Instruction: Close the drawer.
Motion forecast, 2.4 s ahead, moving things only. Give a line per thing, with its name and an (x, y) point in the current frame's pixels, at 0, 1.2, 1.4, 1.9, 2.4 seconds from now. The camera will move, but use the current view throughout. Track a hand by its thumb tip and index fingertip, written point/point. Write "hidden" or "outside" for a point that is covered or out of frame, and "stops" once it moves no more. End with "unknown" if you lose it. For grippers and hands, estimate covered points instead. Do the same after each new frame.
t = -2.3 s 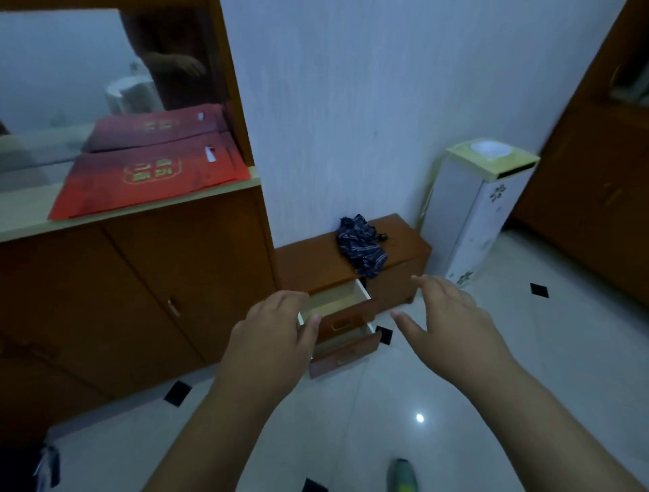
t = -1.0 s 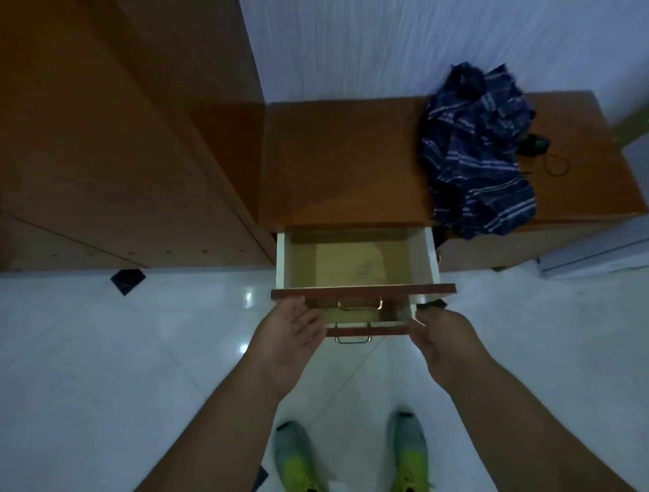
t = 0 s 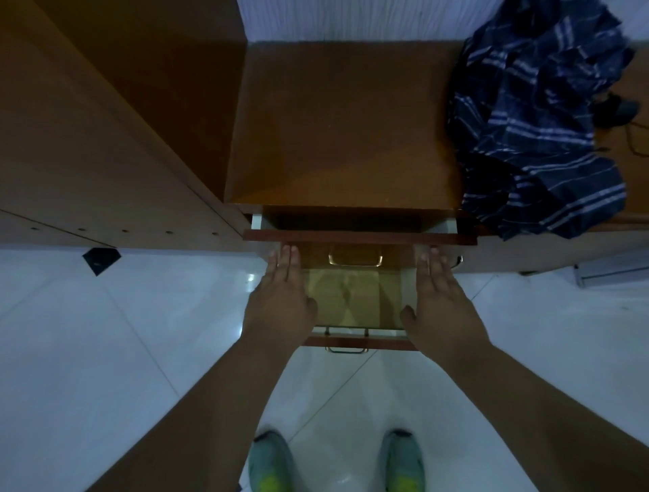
wooden drawer with brass handle: (355, 317) (348, 303) (350, 295) (350, 280) (350, 258)
left hand: (306, 294)/(292, 244) (312, 321)/(307, 315) (318, 350)/(301, 325) (313, 341)/(301, 298) (316, 296)/(303, 258)
right hand: (406, 305)/(427, 256) (389, 338)/(389, 332) (379, 360)/(395, 328) (373, 338)/(391, 303) (370, 297)/(389, 263)

